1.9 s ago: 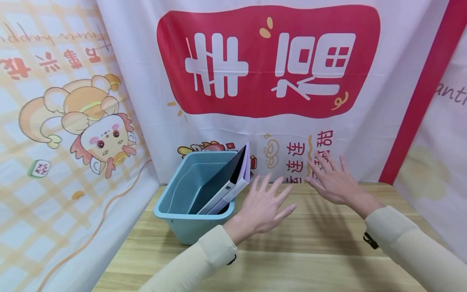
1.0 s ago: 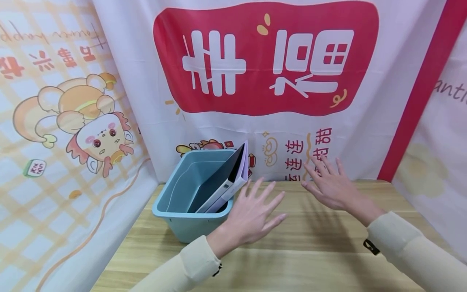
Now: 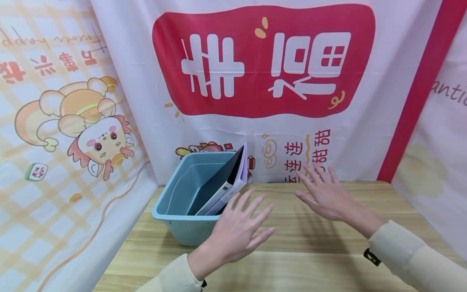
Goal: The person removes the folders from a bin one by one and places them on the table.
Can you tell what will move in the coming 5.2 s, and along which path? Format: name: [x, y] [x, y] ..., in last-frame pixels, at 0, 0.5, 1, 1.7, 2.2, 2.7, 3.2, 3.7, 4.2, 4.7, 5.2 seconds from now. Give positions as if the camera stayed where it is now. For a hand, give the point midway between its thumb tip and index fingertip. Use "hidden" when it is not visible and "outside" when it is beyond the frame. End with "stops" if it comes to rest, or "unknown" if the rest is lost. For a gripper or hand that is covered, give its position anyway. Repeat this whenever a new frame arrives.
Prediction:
left hand: [269, 217] [262, 219] [251, 216] [230, 209] [220, 205] [213, 205] [207, 206] [204, 209] [202, 210] [201, 211] [198, 214]
right hand: [293, 181] [287, 183] [284, 183] [280, 183] [278, 182] [274, 181] unknown

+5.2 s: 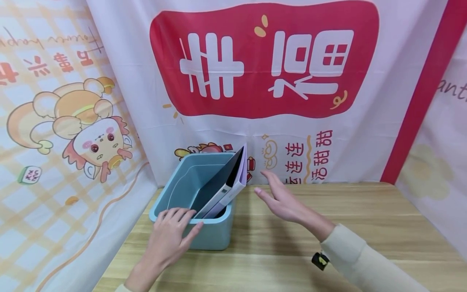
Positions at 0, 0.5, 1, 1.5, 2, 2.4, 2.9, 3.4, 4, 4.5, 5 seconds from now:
left hand: [196, 218] [195, 221] [193, 225] stops

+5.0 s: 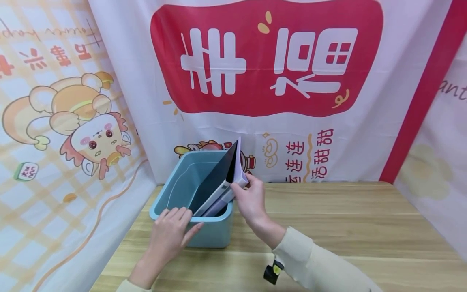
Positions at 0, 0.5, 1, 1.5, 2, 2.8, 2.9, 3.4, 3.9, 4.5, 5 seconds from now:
light purple folder: [236, 179] [237, 177] [238, 175] [239, 174] [240, 173] [242, 171] [242, 171] [243, 170] [243, 168] stops
right hand: [230, 180] [233, 178] [236, 175] [238, 173] [240, 171] [244, 167] [245, 166] [249, 164] [251, 161] [254, 160] [256, 158]

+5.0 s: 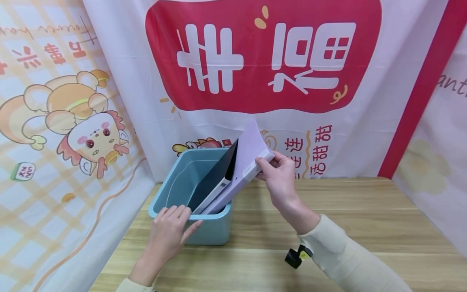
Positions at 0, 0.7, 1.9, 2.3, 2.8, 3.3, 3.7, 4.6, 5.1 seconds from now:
light purple folder: [244, 164] [245, 162] [249, 158] [250, 158] [252, 156] [254, 155] [255, 155] [260, 153] [263, 151]
right hand: [254, 155] [257, 152] [265, 146] [267, 144] [270, 142] [274, 140] [277, 137] [286, 133] [291, 130]

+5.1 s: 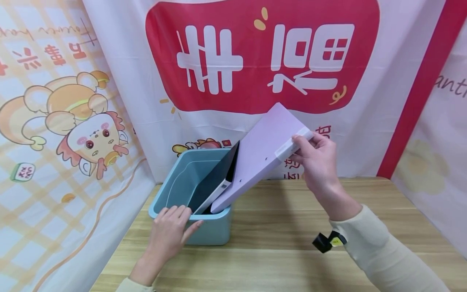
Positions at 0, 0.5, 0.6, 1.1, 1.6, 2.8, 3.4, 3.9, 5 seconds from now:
light purple folder: [263, 152] [265, 151] [266, 151] [268, 149] [272, 148] [283, 147] [287, 148] [294, 149] [299, 155]
right hand: [290, 131] [294, 130] [295, 129] [299, 128] [304, 125] [323, 122] [333, 121] [343, 120] [353, 119]

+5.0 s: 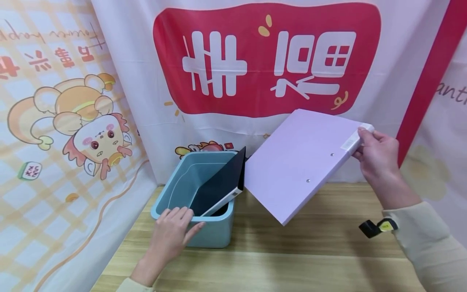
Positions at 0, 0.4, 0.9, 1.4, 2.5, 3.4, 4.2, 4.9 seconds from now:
light purple folder: [301, 158] [303, 163] [306, 167] [304, 184] [291, 207] [281, 213] [274, 215] [272, 220]
right hand: [355, 124] [355, 126] [359, 132] [351, 140] [324, 154] [308, 162] [299, 168] [294, 175]

